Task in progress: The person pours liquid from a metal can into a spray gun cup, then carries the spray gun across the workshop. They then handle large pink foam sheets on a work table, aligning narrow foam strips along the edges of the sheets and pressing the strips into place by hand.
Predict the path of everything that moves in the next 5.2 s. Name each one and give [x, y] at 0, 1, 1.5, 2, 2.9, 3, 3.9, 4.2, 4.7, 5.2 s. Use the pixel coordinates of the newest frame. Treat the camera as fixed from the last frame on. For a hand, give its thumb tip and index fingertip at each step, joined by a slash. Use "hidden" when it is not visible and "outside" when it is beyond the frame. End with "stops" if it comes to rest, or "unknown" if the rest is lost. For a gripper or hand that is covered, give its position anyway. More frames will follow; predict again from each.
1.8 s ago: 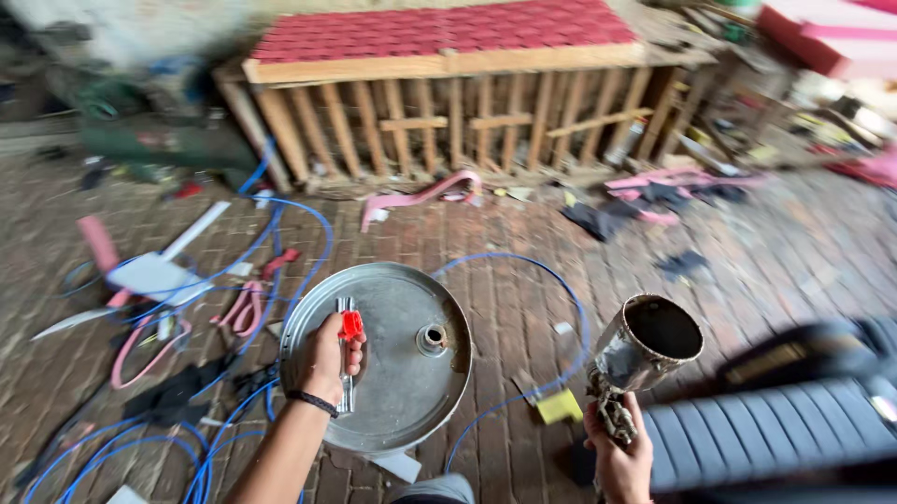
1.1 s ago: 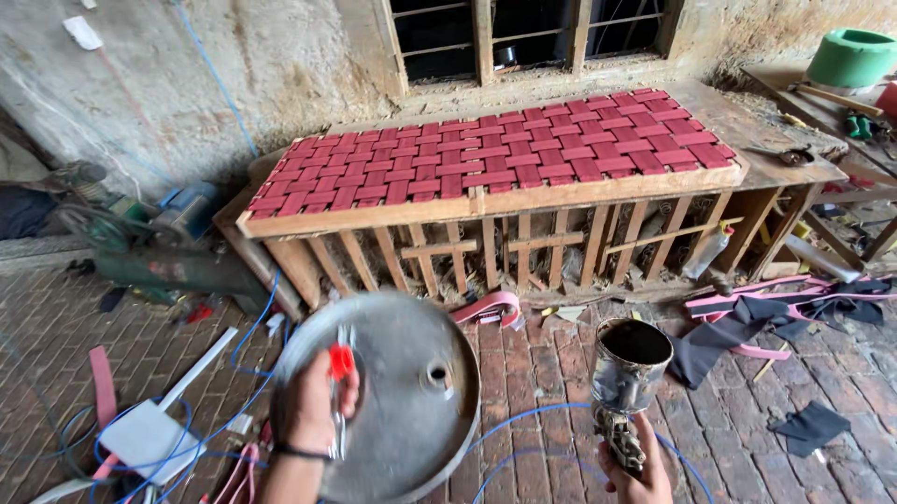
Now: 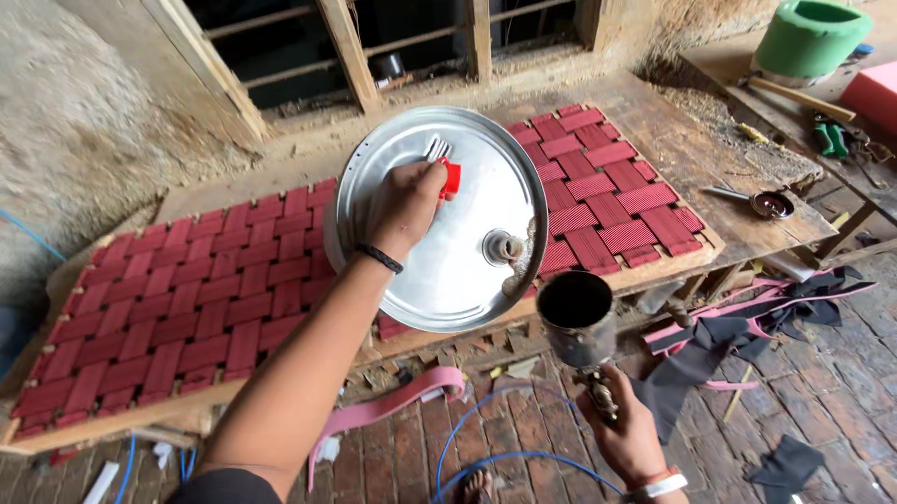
large metal can: [435, 220] [511, 295] [504, 298] [509, 299] [496, 303] [499, 299] [502, 296] [506, 296] [506, 294] [483, 260]
small red cap: [448, 178] [594, 345] [605, 360] [607, 373] [603, 392] [603, 390] [605, 389] [605, 386] [569, 338] [480, 225]
spray gun with metal cup: [580, 333] [574, 397] [574, 392] [571, 396] [574, 412] [573, 412] [567, 417] [564, 413] [565, 394] [558, 341]
left hand: [439, 166]/[446, 195] [594, 337]/[578, 345] [602, 356]/[587, 366] [606, 369]/[589, 378] [600, 387]/[585, 398] [600, 384]/[585, 395] [603, 382]/[587, 396] [605, 380]/[587, 391] [565, 332]/[561, 347] [478, 222]/[489, 244]
right hand: [581, 400]/[603, 368] [603, 453]/[601, 418] [601, 448]/[601, 412] [599, 449]/[599, 413] [598, 463]/[599, 427] [598, 464]/[598, 427] [594, 468]/[592, 429] [590, 464]/[589, 428] [591, 445]/[593, 408] [578, 398]/[582, 365]

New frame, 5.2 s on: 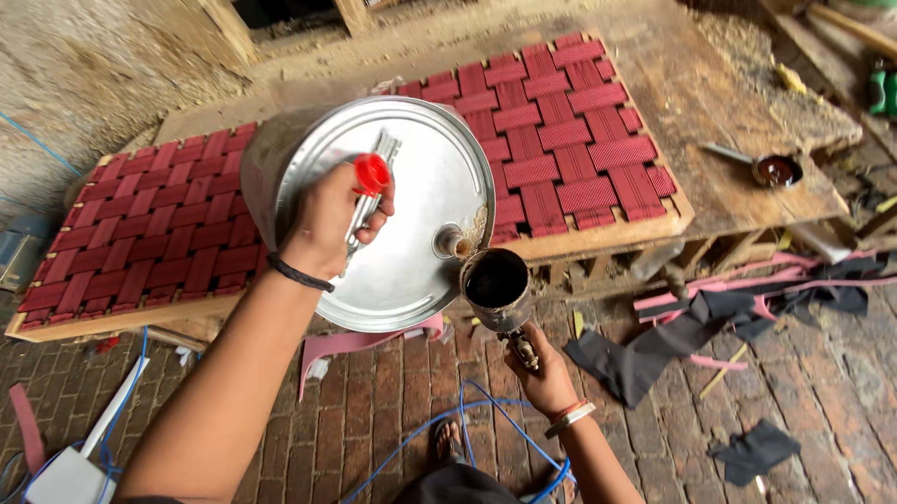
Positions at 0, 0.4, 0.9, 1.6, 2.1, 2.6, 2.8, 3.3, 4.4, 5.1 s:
large metal can: [371, 210] [252, 170] [90, 462] outside outside outside outside outside outside outside
small red cap: [370, 172] [132, 136] outside outside outside outside outside outside outside outside
spray gun with metal cup: [500, 298] [453, 226] [314, 267] outside outside outside outside outside outside outside
left hand: [366, 168]/[382, 194] [134, 134]/[169, 149] outside outside outside outside outside outside outside outside
right hand: [508, 356]/[520, 325] [454, 299]/[465, 261] [352, 337]/[341, 307] outside outside outside outside outside outside outside

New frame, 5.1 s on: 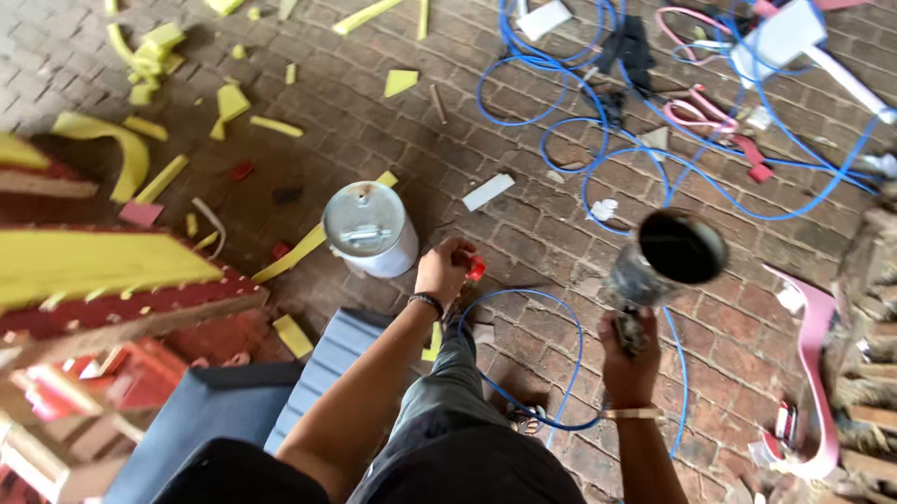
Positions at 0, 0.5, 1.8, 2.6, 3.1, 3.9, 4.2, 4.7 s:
small red cap: [474, 266] [387, 290] hidden hidden hidden hidden hidden hidden
spray gun with metal cup: [659, 266] [640, 223] [681, 163] outside outside outside outside outside
left hand: [464, 257]/[471, 247] [390, 285]/[388, 275] [324, 169]/[349, 184] [610, 337]/[624, 350] outside outside outside outside
right hand: [602, 322]/[622, 311] [580, 288]/[605, 271] [589, 217]/[619, 198] outside outside outside outside outside

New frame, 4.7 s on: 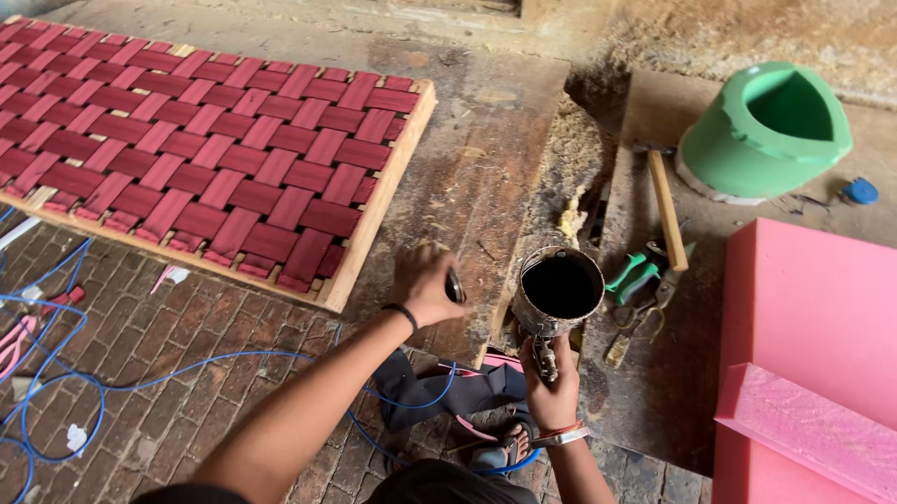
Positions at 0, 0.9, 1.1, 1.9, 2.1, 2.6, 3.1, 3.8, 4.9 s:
spray gun with metal cup: [556, 298] [245, 350] [226, 351] [136, 432] [129, 433] [169, 386] [172, 397] [166, 445] outside
round metal cup lid: [453, 286] outside outside outside outside [95, 388] hidden hidden outside
left hand: [456, 311]/[448, 270] [164, 352]/[89, 326] [155, 358]/[77, 337] [70, 434]/outside [82, 430]/outside outside [43, 337]/outside [128, 388]/[81, 341] outside
right hand: [524, 350]/[539, 329] [289, 386]/[290, 347] [280, 395]/[268, 354] [225, 449]/[199, 416] [216, 446]/[191, 405] [242, 410]/[229, 371] [236, 411]/[225, 374] [228, 448]/[208, 426] outside

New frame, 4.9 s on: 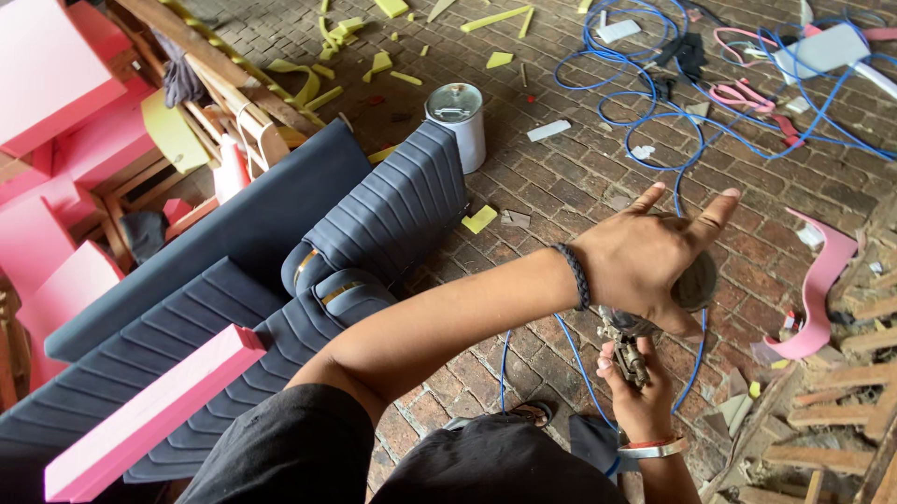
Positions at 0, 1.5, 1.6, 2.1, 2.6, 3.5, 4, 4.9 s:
spray gun with metal cup: [638, 319] outside outside outside outside outside stops
round metal cup lid: [690, 277] outside outside outside outside outside stops
left hand: [691, 337]/[722, 186] outside outside outside outside outside outside outside
right hand: [605, 357]/[616, 337] outside outside outside outside outside outside outside

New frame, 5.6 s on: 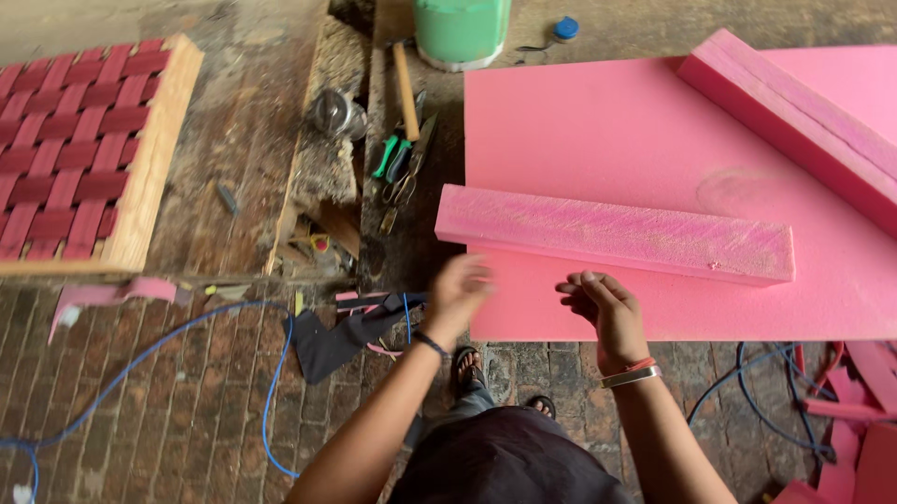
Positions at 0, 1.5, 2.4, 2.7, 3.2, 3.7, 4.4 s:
narrow pink foam strip: [614, 234] [726, 178] [643, 338] [690, 385] [651, 357] [659, 348] [657, 344]
left hand: [496, 287]/[487, 256] [468, 336]/[465, 322] [394, 395]/[408, 371] [482, 377]/[481, 370] [493, 350]/[478, 338] [496, 347]/[472, 336] [498, 340]/[468, 335]
right hand: [590, 273]/[572, 280] [701, 219]/[674, 203] [613, 399]/[637, 371] [694, 392]/[678, 379] [666, 354]/[643, 348] [670, 347]/[647, 339] [669, 345]/[646, 338]

